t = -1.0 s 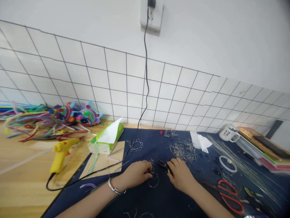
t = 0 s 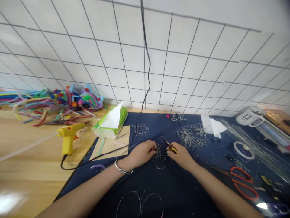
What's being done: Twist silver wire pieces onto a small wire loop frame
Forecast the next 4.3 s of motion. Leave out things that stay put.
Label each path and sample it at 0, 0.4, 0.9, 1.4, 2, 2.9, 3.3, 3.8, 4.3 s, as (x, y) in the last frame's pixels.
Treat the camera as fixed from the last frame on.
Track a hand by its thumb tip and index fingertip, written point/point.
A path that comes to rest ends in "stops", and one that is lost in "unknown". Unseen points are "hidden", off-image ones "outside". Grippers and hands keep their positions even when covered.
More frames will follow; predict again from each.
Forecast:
yellow-and-black needle-nose pliers: (170, 146) (173, 144) (167, 155) (166, 150) (173, 145) (176, 142) (177, 140) stops
small wire loop frame with silver wire pieces: (160, 158) (160, 158) (160, 159) (161, 159) (163, 153) (165, 148) stops
left hand: (155, 152)/(156, 151) (157, 154)/(156, 154) (156, 155)/(156, 155) (155, 155)/(155, 156) (160, 148)/(158, 150) (160, 153)/(162, 144) (158, 153)/(162, 145) (156, 151)/(161, 145) (153, 148)/(159, 149)
right hand: (170, 152)/(169, 151) (171, 151)/(170, 149) (168, 160)/(169, 157) (166, 157)/(165, 155) (171, 152)/(170, 149) (173, 149)/(172, 146) (174, 147)/(174, 144) stops

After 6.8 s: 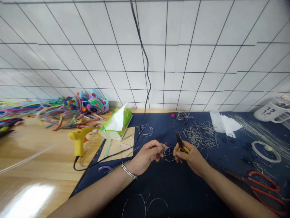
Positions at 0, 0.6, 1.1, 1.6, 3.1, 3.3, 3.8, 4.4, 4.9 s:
yellow-and-black needle-nose pliers: (181, 145) (178, 147) (179, 147) (177, 149) (169, 158) (171, 157) (174, 152) (176, 150) (176, 149)
small wire loop frame with silver wire pieces: (169, 154) (168, 157) (168, 158) (168, 160) (165, 162) (166, 164) (169, 165) (170, 161) (172, 163)
left hand: (162, 148)/(161, 149) (164, 150)/(164, 148) (165, 154)/(165, 154) (168, 157)/(167, 155) (165, 156)/(166, 155) (166, 156)/(167, 157) (168, 160)/(168, 159) (168, 159)/(167, 155) (169, 160)/(168, 155)
right hand: (178, 153)/(177, 149) (176, 157)/(175, 152) (177, 157)/(175, 152) (176, 160)/(174, 154) (169, 163)/(168, 159) (169, 161)/(168, 157) (172, 157)/(172, 157) (174, 155)/(173, 156) (175, 154)/(173, 155)

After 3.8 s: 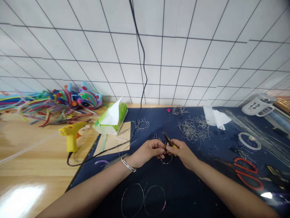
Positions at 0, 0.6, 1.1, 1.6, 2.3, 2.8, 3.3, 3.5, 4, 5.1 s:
small wire loop frame with silver wire pieces: (166, 155) (167, 152) (168, 153) (165, 153) (165, 153) (165, 150) (161, 148) stops
left hand: (165, 151)/(165, 150) (164, 150)/(164, 146) (166, 151)/(165, 147) (164, 147)/(162, 146) (165, 147)/(165, 147) (163, 144)/(162, 145) (160, 141)/(160, 142) (159, 141)/(159, 141) (159, 141)/(160, 142) (158, 139)/(158, 141)
right hand: (169, 148)/(168, 148) (171, 146)/(169, 147) (172, 145)/(170, 146) (171, 149)/(169, 147) (171, 152)/(170, 152) (171, 151)/(169, 149) (173, 145)/(174, 148) (174, 146)/(174, 145) (173, 148)/(174, 147) (173, 147)/(175, 148)

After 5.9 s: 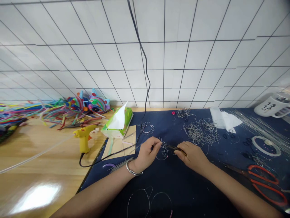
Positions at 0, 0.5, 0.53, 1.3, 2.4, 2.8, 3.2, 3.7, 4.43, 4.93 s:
yellow-and-black needle-nose pliers: (176, 148) (175, 150) (175, 150) (176, 151) (177, 151) (182, 146) (175, 150) (178, 149) (187, 142) (180, 147)
small wire loop frame with silver wire pieces: (162, 152) (164, 149) (165, 149) (166, 149) (165, 152) (165, 153) (171, 162) (171, 162) (165, 150) (155, 148)
left hand: (160, 144)/(160, 147) (161, 150)/(162, 150) (161, 150)/(162, 150) (161, 153)/(164, 151) (162, 148)/(164, 150) (163, 145)/(163, 147) (170, 155)/(171, 155) (171, 156)/(172, 157) (161, 147)/(161, 146) (150, 145)/(151, 144)
right hand: (177, 152)/(179, 152) (177, 153)/(180, 154) (177, 153)/(180, 154) (179, 155)/(182, 156) (179, 155)/(181, 156) (179, 150)/(181, 152) (174, 155)/(175, 156) (176, 154)/(176, 155) (186, 146)/(185, 145) (181, 149)/(181, 146)

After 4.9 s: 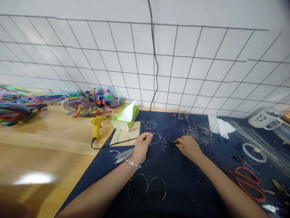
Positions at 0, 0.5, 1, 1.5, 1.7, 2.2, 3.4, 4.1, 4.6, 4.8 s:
yellow-and-black needle-nose pliers: (177, 142) (171, 133) (170, 134) (170, 135) (169, 135) (166, 137) stops
right hand: (177, 144)/(179, 143) (170, 136)/(172, 134) (170, 137)/(172, 136) (168, 137)/(172, 137) (169, 137)/(172, 137) (168, 139)/(169, 136) (170, 139)/(171, 136) (170, 139)/(170, 136) (168, 140)/(170, 140) (168, 141)/(170, 141)

